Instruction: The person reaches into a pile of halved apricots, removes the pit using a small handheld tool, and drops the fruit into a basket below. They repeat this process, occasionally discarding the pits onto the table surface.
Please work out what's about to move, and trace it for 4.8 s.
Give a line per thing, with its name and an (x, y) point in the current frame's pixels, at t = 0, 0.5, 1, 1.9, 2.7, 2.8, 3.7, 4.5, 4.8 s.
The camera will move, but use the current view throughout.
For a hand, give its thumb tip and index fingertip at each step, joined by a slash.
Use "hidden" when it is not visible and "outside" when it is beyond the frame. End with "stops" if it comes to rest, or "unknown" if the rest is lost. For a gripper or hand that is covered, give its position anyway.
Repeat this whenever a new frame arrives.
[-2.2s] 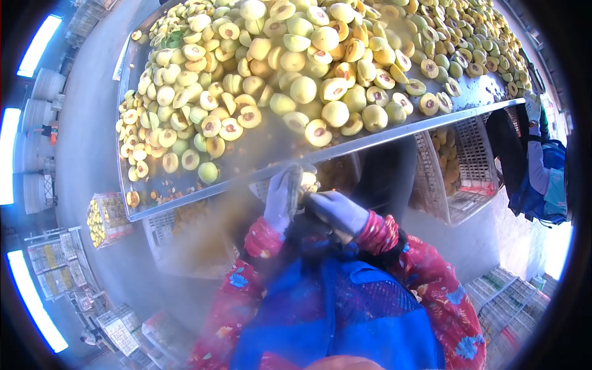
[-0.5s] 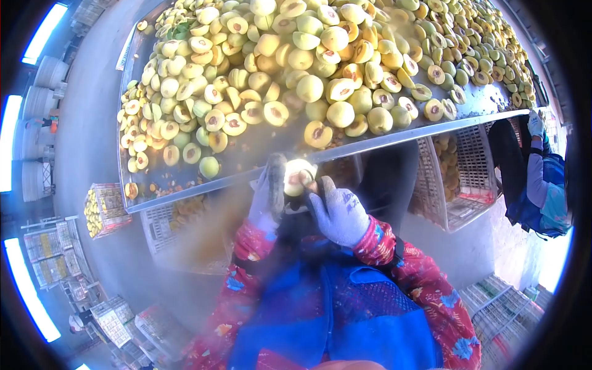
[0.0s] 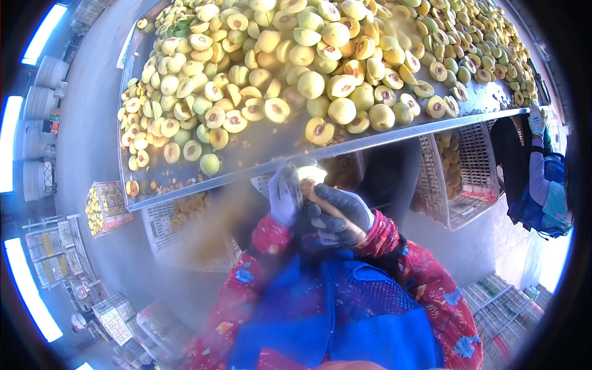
wooden-handled pitting tool: (331, 210) (334, 215) (331, 191) (317, 187) (326, 206) (331, 201) (322, 204) (311, 219) (313, 218)
apricot half: (277, 110) (277, 110) (277, 110) (295, 165) (306, 176) (285, 172) hidden hidden hidden
apricot half: (215, 117) (215, 117) (215, 117) (215, 117) (215, 117) (215, 117) (247, 136) (291, 178) (296, 178)
left hand: (295, 173)/(299, 160) (295, 167)/(302, 161) (211, 198)/(196, 192) (279, 155)/(286, 148) (281, 173)/(291, 163) (273, 177)/(277, 164) (250, 140)/(242, 127) (269, 172)/(281, 165) (276, 174)/(288, 172)
right hand: (320, 188)/(311, 210) (317, 195)/(310, 207) (320, 188)/(317, 181) (316, 189)/(319, 183) (322, 186)/(315, 209) (330, 180)/(319, 205) (310, 184)/(306, 200) (297, 205)/(299, 204) (301, 212)/(295, 195)

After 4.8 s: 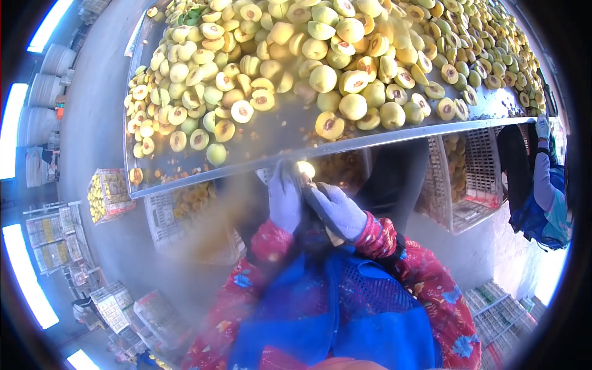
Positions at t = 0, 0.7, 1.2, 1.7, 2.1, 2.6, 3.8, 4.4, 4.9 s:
wooden-handled pitting tool: (320, 213) (317, 200) (320, 199) (335, 216) (344, 194) (333, 203) (333, 205) (328, 200) (315, 201)
apricot half: (304, 171) (304, 180) (307, 177) (307, 176) (243, 183) hidden hidden hidden hidden
apricot half: (241, 111) (241, 111) (241, 111) (241, 111) (241, 111) (247, 112) (308, 170) hidden hidden
green apricot half: (216, 154) (216, 154) (216, 154) (216, 154) (216, 154) (216, 154) (216, 154) (216, 154) (246, 152)
left hand: (285, 166)/(297, 165) (296, 169)/(303, 164) (292, 169)/(302, 169) (286, 177)/(299, 168) (237, 177)/(225, 168) (250, 116)/(233, 108) (288, 167)/(298, 156) (199, 175)/(177, 173) (239, 175)/(236, 152)
right hand: (308, 206)/(302, 188) (310, 205)/(313, 190) (313, 201)/(318, 201) (318, 189)/(311, 209) (343, 174)/(336, 196) (322, 183)/(317, 191) (323, 181)/(312, 200) (321, 180)/(309, 200) (304, 194)/(305, 196)

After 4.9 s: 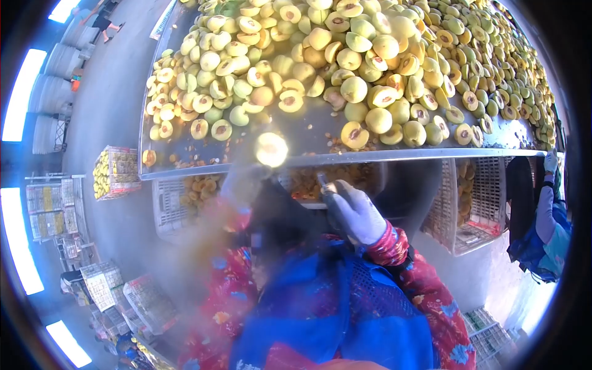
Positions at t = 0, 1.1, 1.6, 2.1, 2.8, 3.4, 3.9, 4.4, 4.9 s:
wooden-handled pitting tool: (338, 205) (345, 220) (357, 203) (347, 208) (344, 214) (358, 201) (345, 182) (343, 216) (352, 207)
green apricot half: (271, 149) (325, 181) (212, 187) hidden hidden hidden hidden hidden hidden
apricot half: (265, 123) (265, 123) (265, 123) (285, 130) (332, 175) hidden hidden hidden hidden
apricot half: (290, 101) (290, 101) (290, 101) (290, 101) (290, 101) (291, 100) (319, 159) (332, 177) (333, 179)
left hand: (261, 171)/(261, 148) (310, 171)/(318, 168) (213, 184)/(196, 180) (279, 130)/(274, 124) (301, 166)/(309, 164) (288, 103)/(269, 95) (318, 167)/(311, 143) (316, 163)/(324, 166) (321, 165)/(335, 167)
right hand: (329, 197)/(328, 199) (333, 195)/(327, 217) (355, 182)/(344, 200) (339, 189)/(330, 196) (335, 191)/(325, 208) (354, 180)/(345, 201) (343, 188)/(347, 178) (334, 200)/(336, 196) (349, 185)/(339, 199)

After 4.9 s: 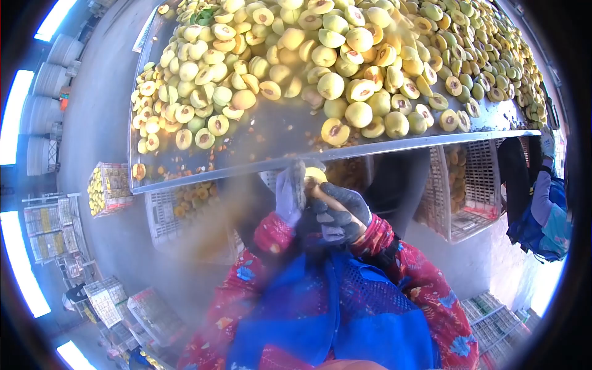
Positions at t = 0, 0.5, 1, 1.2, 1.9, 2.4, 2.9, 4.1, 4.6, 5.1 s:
wooden-handled pitting tool: (334, 204) (331, 197) (338, 194) (345, 196) (323, 197) (337, 215) (339, 202) (323, 197) (326, 219) (317, 203)
apricot half: (314, 178) (286, 178) hidden hidden hidden hidden hidden hidden hidden hidden
apricot half: (204, 139) (204, 139) (205, 134) (217, 145) (306, 182) (316, 178) hidden hidden hidden hidden
apricot half: (218, 125) (218, 125) (218, 125) (218, 125) (218, 125) (218, 125) (218, 125) (306, 178) (316, 177) (315, 183)
left hand: (300, 165)/(315, 166) (279, 175)/(278, 168) (211, 134)/(195, 128) (215, 141)/(208, 135) (294, 168)/(303, 174) (303, 178)/(304, 167) (200, 178)/(184, 175) (290, 162)/(310, 157) (302, 169)/(309, 166) (310, 167)/(319, 164)
right hand: (329, 183)/(318, 198) (331, 176)/(313, 177) (330, 179)/(323, 188) (337, 179)/(329, 189) (318, 204)/(325, 193) (324, 195)/(316, 215) (337, 181)/(328, 203) (313, 200)/(317, 195) (313, 207)/(315, 206) (328, 195)/(315, 202)

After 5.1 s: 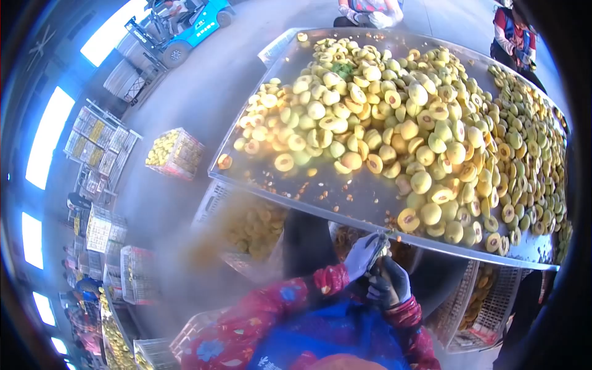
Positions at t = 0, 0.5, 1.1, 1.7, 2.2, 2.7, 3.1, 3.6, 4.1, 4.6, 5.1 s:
wooden-handled pitting tool: (377, 265) (398, 263) (405, 281) (399, 263) (390, 285) (397, 270) (389, 276) (388, 263) (386, 263) (394, 275) (391, 278)
apricot half: (381, 251) (334, 227) hidden hidden hidden hidden hidden hidden hidden hidden hidden
large yellow apricot half: (409, 220) (409, 220) (417, 220) (389, 247) (391, 248) (327, 230) hidden hidden hidden hidden hidden
orange-tinted apricot half: (351, 161) (351, 161) (351, 161) (351, 161) (351, 161) (351, 161) (354, 158) (368, 214) (379, 247) (389, 245) (385, 250)
left hand: (381, 238)/(388, 238) (322, 220)/(318, 214) (417, 226)/(413, 208) (387, 241)/(389, 230) (388, 236)/(389, 234) (320, 214)/(319, 213) (358, 171)/(356, 152) (363, 210)/(365, 204) (377, 247)/(380, 233) (384, 237)/(391, 229) (385, 247)/(390, 240)
right hand: (388, 263)/(377, 264) (405, 248)/(391, 252) (409, 266)/(398, 269) (390, 266)/(399, 260) (383, 275)/(381, 266) (406, 254)/(388, 250) (395, 260)/(380, 268) (383, 266)/(381, 259) (380, 264)/(388, 259) (399, 257)/(386, 265) (392, 260)/(384, 265)

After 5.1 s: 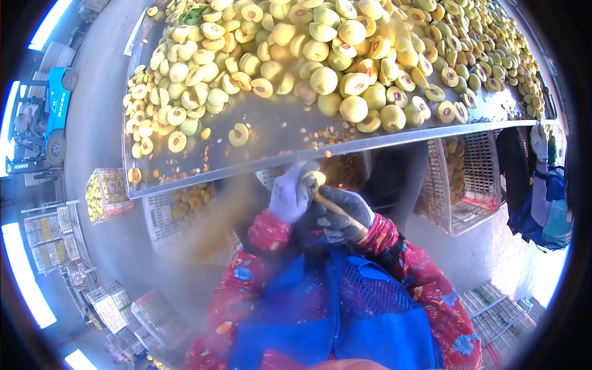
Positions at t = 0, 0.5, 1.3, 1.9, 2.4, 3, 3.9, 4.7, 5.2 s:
wooden-handled pitting tool: (337, 209) (343, 199) (310, 193) (324, 226) (340, 199) (341, 203) (316, 209) (332, 218) (347, 199)
orange-tinted apricot half: (314, 179) (232, 187) hidden hidden hidden hidden hidden hidden hidden
apricot half: (239, 135) (239, 135) (282, 169) (303, 182) (242, 191) hidden hidden hidden hidden
apricot half: (241, 80) (241, 80) (241, 80) (241, 80) (241, 80) (245, 85) (298, 177) (310, 177) hidden
left hand: (312, 177)/(314, 165) (227, 187)/(216, 185) (269, 157)/(280, 152) (292, 175)/(298, 167) (217, 184)/(231, 178) (247, 96)/(247, 81) (276, 166)/(289, 165) (291, 170)/(303, 164) (207, 188)/(195, 185)
right hand: (328, 187)/(318, 200) (340, 178)/(324, 196) (303, 197)/(309, 190) (308, 199)/(305, 221) (337, 176)/(325, 195) (335, 185)/(324, 204) (304, 199)/(310, 196) (318, 191)/(308, 203) (343, 177)/(335, 200)

